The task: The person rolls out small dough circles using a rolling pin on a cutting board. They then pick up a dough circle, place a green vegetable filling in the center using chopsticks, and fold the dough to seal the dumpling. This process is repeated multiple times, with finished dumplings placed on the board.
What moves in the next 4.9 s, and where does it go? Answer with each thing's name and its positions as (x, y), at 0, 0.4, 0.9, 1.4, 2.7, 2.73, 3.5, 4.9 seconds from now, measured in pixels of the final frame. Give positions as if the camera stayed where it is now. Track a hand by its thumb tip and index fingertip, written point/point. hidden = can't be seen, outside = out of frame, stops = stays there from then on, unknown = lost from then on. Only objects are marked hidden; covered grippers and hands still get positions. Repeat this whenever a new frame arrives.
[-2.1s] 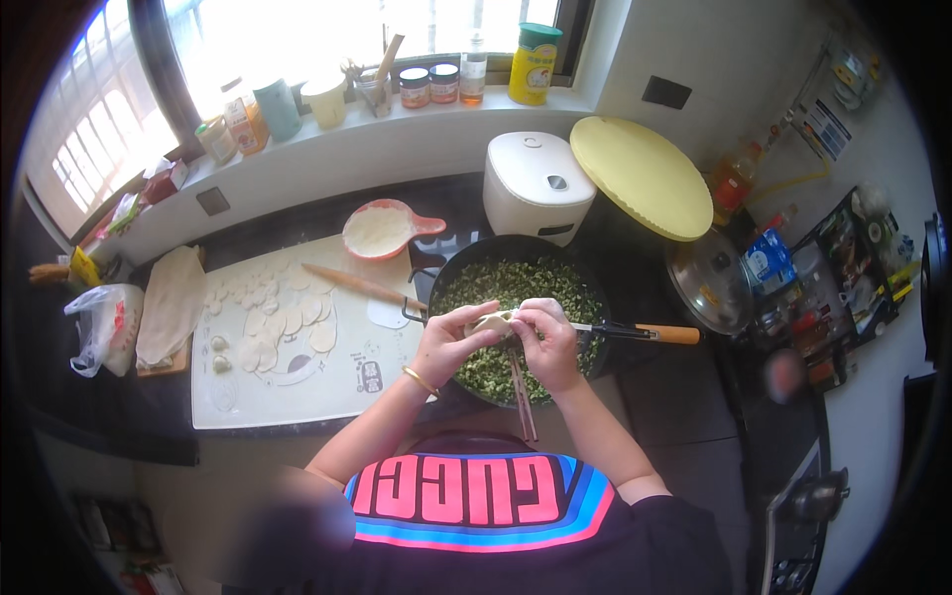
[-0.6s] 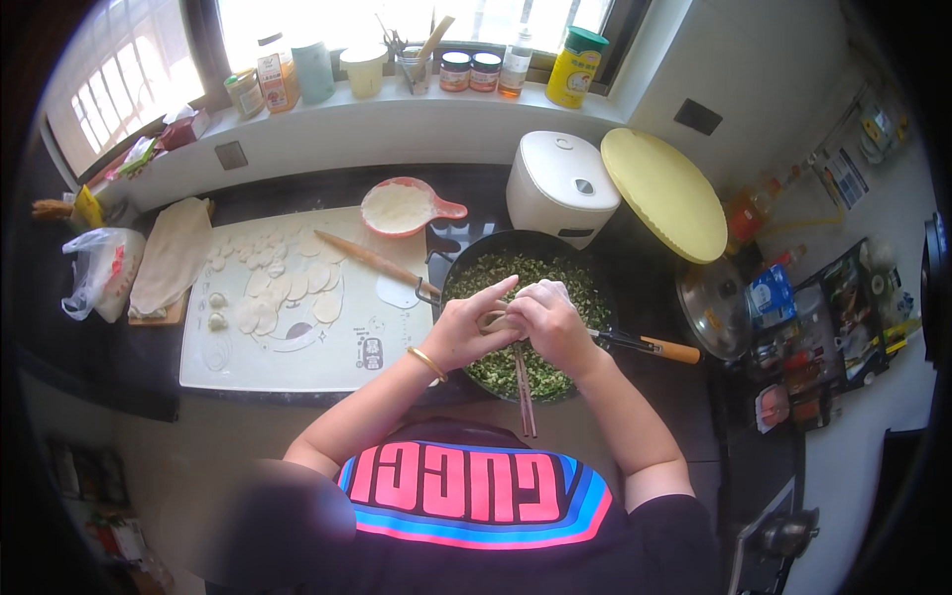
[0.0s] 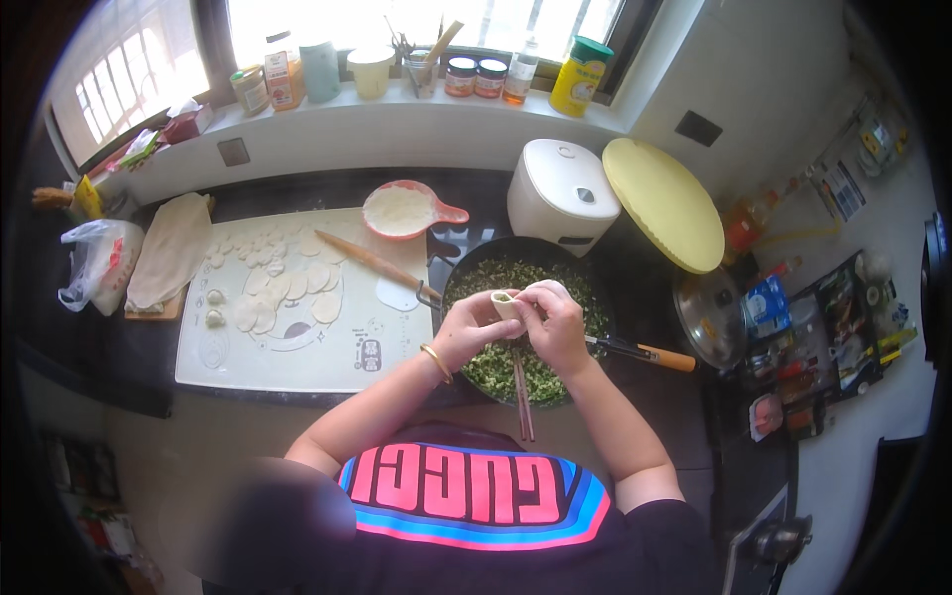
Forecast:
left hand: (516, 326)/(517, 288) (512, 325)/(517, 296) (512, 326)/(520, 304) (511, 329)/(519, 312) (506, 330)/(494, 279) (506, 330)/(495, 279) (504, 330)/(495, 279) (500, 335)/(498, 288)

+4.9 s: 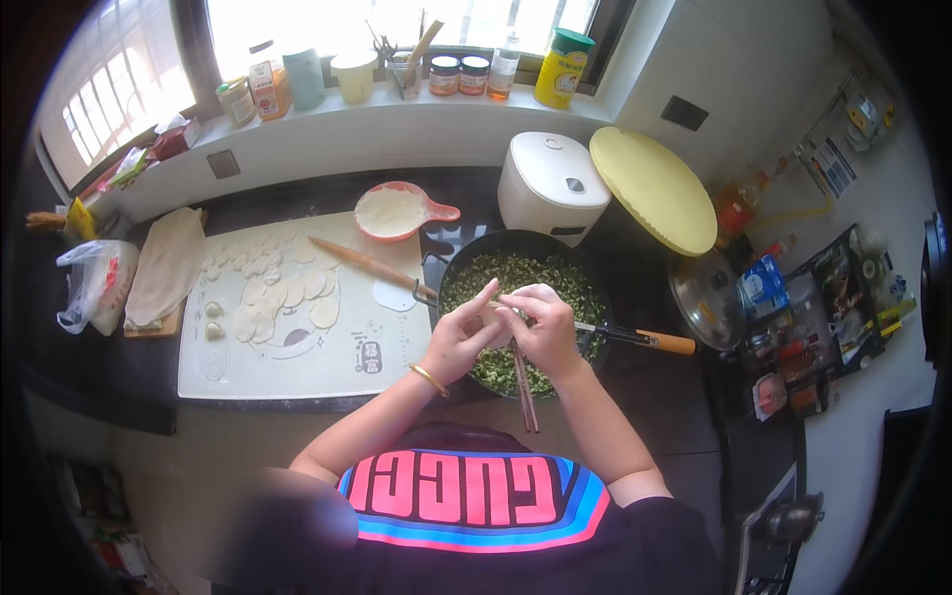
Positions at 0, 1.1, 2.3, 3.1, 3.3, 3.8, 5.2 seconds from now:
filled pale dumpling: (498, 317) (504, 320) (508, 327) (513, 330) (514, 331) (485, 355) (200, 320)
left hand: (497, 328)/(493, 282) (502, 338)/(507, 299) (507, 342)/(511, 304) (512, 346)/(515, 311) (512, 343)/(514, 312) (494, 357)/(494, 338) (211, 331)/(210, 317)
right hand: (506, 310)/(506, 302) (506, 320)/(510, 315) (510, 321)/(513, 319) (520, 322)/(521, 321) (522, 325)/(523, 324) (499, 342)/(503, 342) unknown

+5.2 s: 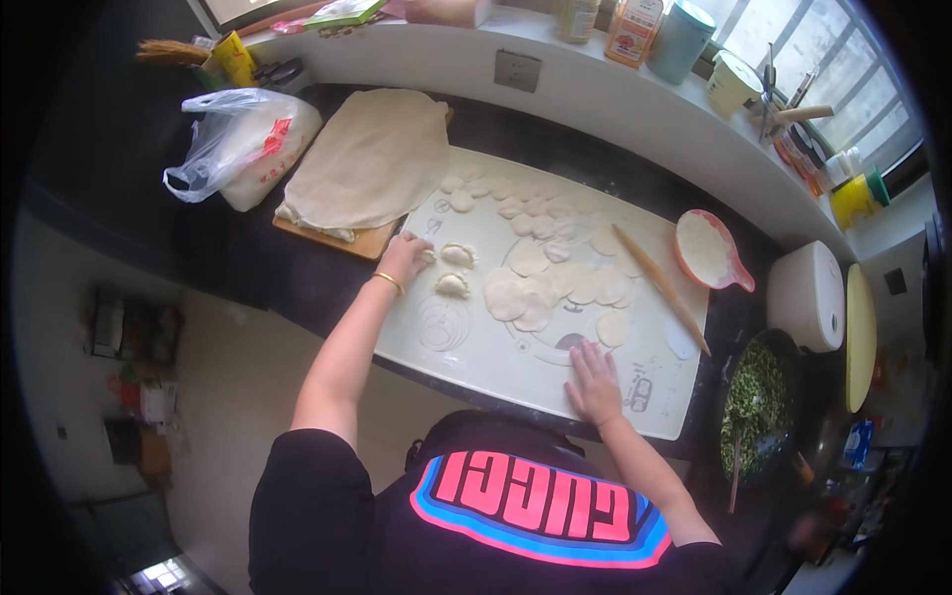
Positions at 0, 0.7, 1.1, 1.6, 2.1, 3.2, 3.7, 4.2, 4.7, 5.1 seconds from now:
round dough wrapper: (503, 289) (503, 289) (509, 310) (620, 348) (664, 395) (669, 413) (686, 398) (734, 390) (732, 394) (728, 399)
pair of brown chopsticks: (736, 473) (736, 473) (736, 473) (736, 473) (738, 469) (757, 426) (755, 427) (793, 462) (792, 454) (792, 451)
left hand: (421, 266)/(428, 249) (503, 305)/(509, 280) (510, 311)/(507, 302) (618, 337)/(636, 328) (680, 379)/(697, 383) (681, 398)/(697, 401) (698, 376)/(714, 390) (743, 366)/(760, 382) (739, 367)/(756, 385) (740, 370)/(752, 387)

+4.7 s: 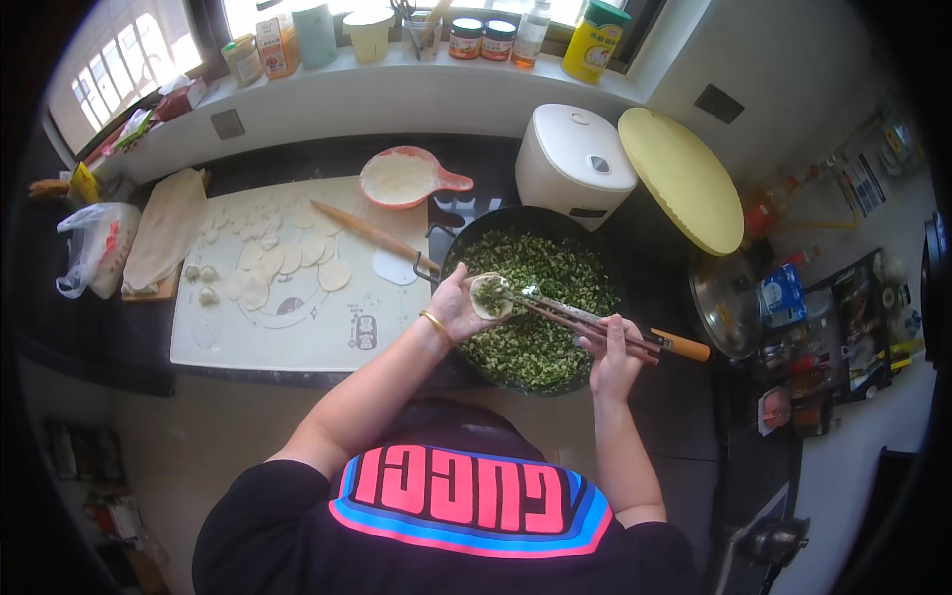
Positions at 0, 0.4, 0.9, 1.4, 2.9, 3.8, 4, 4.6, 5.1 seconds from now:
round dough wrapper: (491, 297) (485, 304) (481, 307) (486, 311) (484, 315) (477, 315) (475, 315) (465, 311) (474, 314)
pair of brown chopsticks: (586, 327) (590, 324) (575, 320) (596, 317) (579, 320) (560, 310) (561, 317) (518, 387) (520, 387)
left hand: (461, 263)/(501, 273) (459, 265)/(496, 278) (458, 267)/(497, 284) (462, 268)/(500, 286) (462, 273)/(502, 294) (455, 272)/(494, 295) (454, 272)/(491, 293) (443, 272)/(480, 288) (464, 316)/(498, 298)
right hand: (617, 319)/(606, 322) (627, 310)/(614, 317) (614, 307)/(602, 315) (629, 305)/(615, 312) (618, 305)/(606, 314) (620, 293)/(605, 305) (611, 298)/(597, 308) (520, 374)/(513, 365) (489, 333)/(495, 327)

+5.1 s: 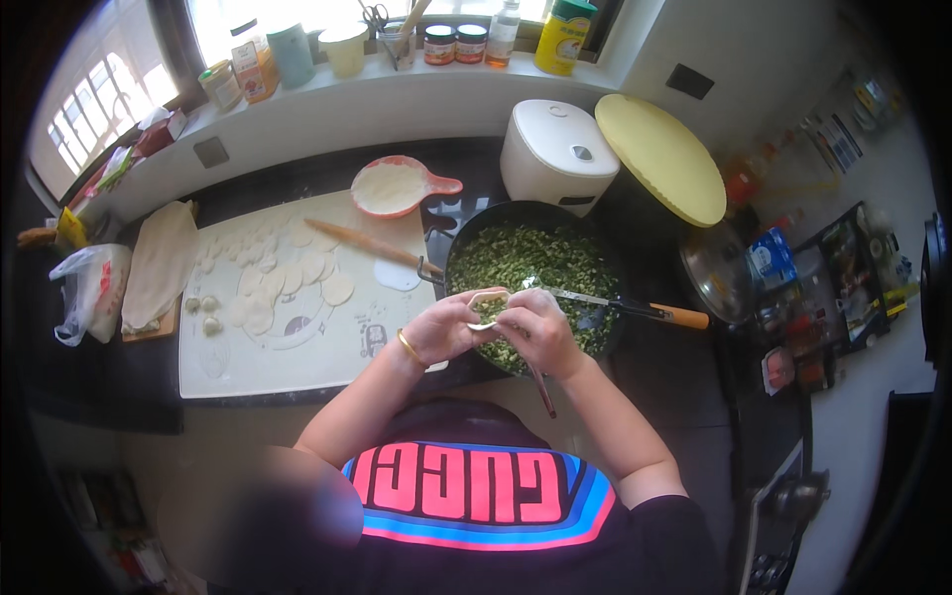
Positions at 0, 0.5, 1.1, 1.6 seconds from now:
round dough wrapper: (485, 309) (487, 306) (498, 296) (506, 295)
left hand: (477, 312)/(505, 291) (499, 323)/(502, 274) (500, 305)/(503, 280) (505, 303)/(508, 278)
right hand: (501, 325)/(507, 319) (505, 307)/(510, 294) (549, 289)/(539, 278) (557, 295)/(556, 274)

